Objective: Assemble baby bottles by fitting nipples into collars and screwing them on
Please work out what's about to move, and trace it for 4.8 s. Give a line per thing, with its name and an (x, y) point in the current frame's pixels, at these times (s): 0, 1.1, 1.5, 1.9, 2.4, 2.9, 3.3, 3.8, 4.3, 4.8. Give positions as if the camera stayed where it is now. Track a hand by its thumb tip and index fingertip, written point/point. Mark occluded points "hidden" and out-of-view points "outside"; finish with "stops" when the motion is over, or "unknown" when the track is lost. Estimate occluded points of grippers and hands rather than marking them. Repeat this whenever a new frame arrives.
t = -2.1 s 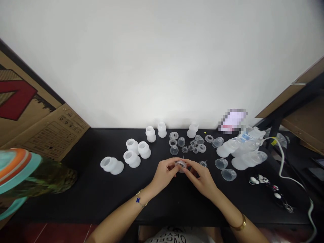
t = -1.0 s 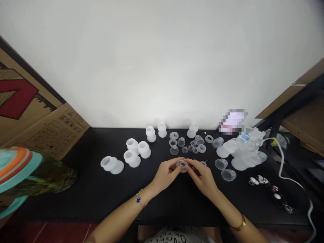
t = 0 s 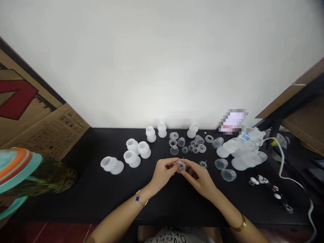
left hand: (180, 164)/(182, 161) (180, 166)/(183, 160) (181, 167)/(184, 164) (180, 167)/(184, 168) (182, 165)/(184, 164) (181, 166)/(184, 166) (181, 169)/(184, 164) (182, 169)/(183, 168) stops
right hand: (183, 172)/(180, 160) (185, 169)/(181, 160) (185, 170)/(180, 162) (184, 171)/(179, 163) (185, 169)/(180, 161) (185, 169)/(180, 162) (185, 168)/(183, 171) (184, 170)/(185, 176) stops

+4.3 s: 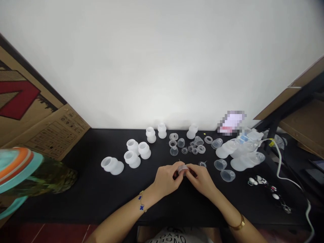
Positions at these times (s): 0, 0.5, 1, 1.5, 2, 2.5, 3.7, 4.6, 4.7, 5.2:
left hand: (182, 171)/(184, 166) (181, 171)/(184, 168) (179, 169)/(182, 161) (181, 167)/(183, 163) (179, 164)/(184, 165) (179, 164)/(184, 163) (180, 165)/(181, 156) (180, 162)/(178, 163) (178, 158)/(177, 163) (174, 154)/(173, 166)
right hand: (185, 169)/(186, 176) (185, 171)/(184, 176) (184, 171)/(180, 168) (183, 171)/(180, 170) (182, 171)/(180, 174) (183, 170)/(181, 174) (187, 167)/(182, 162) (184, 169)/(180, 164) stops

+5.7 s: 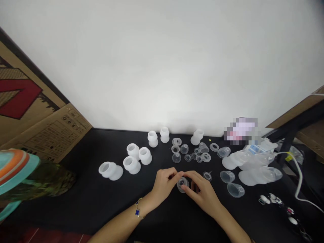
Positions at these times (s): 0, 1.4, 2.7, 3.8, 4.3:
clear collar with nipple: (183, 184) (189, 177) (190, 179) (199, 169) (198, 169)
frosted white baby bottle: (145, 156) (144, 156) (177, 182) (178, 168) (177, 168)
left hand: (182, 171)/(176, 184) (153, 154)/(158, 145) (169, 163)/(172, 162) (180, 169)/(174, 156) (180, 167)/(174, 157)
right hand: (183, 185)/(181, 176) (189, 179)/(187, 173) (193, 172)/(186, 177) (204, 165)/(202, 166) (203, 165)/(200, 162)

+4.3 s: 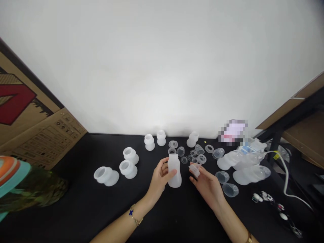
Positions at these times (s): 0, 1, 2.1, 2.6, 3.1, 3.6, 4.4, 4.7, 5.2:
frosted white baby bottle: (174, 171) (175, 172) (177, 173) (177, 174) (177, 175) (178, 177) (180, 178) stops
left hand: (176, 169)/(171, 159) (177, 171)/(173, 161) (179, 172)/(175, 163) (180, 173)/(175, 164) (180, 174)/(176, 164) (184, 181)/(179, 168) (183, 185)/(182, 171) stops
right hand: (199, 167)/(195, 164) (195, 169)/(192, 167) (196, 167)/(192, 166) (197, 165)/(196, 171) (195, 168)/(194, 163) (201, 163)/(201, 169) (203, 164)/(206, 179) (202, 166)/(205, 181) (199, 168)/(205, 184)

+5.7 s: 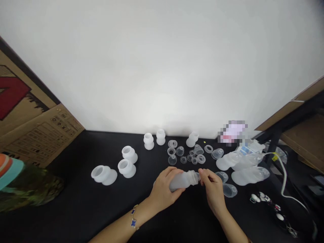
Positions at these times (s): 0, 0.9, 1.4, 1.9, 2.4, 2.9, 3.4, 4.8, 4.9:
right hand: (199, 169)/(204, 185) (198, 168)/(202, 184) (199, 168)/(203, 183) (198, 169)/(200, 169) (201, 169)/(197, 166) (201, 169)/(198, 167) (201, 169)/(200, 171) stops

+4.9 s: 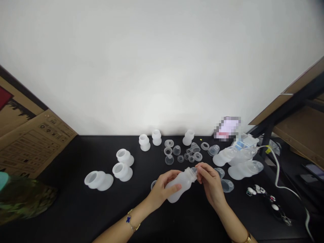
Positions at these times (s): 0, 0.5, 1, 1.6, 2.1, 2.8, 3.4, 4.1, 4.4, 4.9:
clear collar with nipple: (191, 173) (192, 174) (192, 175) (191, 174) (190, 174) (190, 173) (192, 174) (192, 177) (193, 177) (183, 180)
frosted white baby bottle: (179, 186) (179, 187) (179, 186) (177, 181) (176, 180) (175, 186) (177, 186) (179, 185) (179, 186) (181, 202)
left hand: (183, 185)/(184, 175) (183, 186)/(184, 175) (184, 188)/(184, 174) (184, 190)/(180, 172) (183, 190)/(179, 171) (174, 172)/(183, 182) (181, 181)/(184, 178) (185, 194)/(182, 175) (184, 193)/(182, 175) (188, 201)/(182, 175)
right hand: (197, 166)/(195, 168) (197, 166)/(196, 170) (197, 166)/(198, 171) (196, 166)/(198, 172) (195, 165)/(197, 171) (195, 166)/(192, 167) (197, 166)/(195, 169) (196, 166)/(202, 177) (195, 166)/(203, 178) (190, 167)/(195, 178)

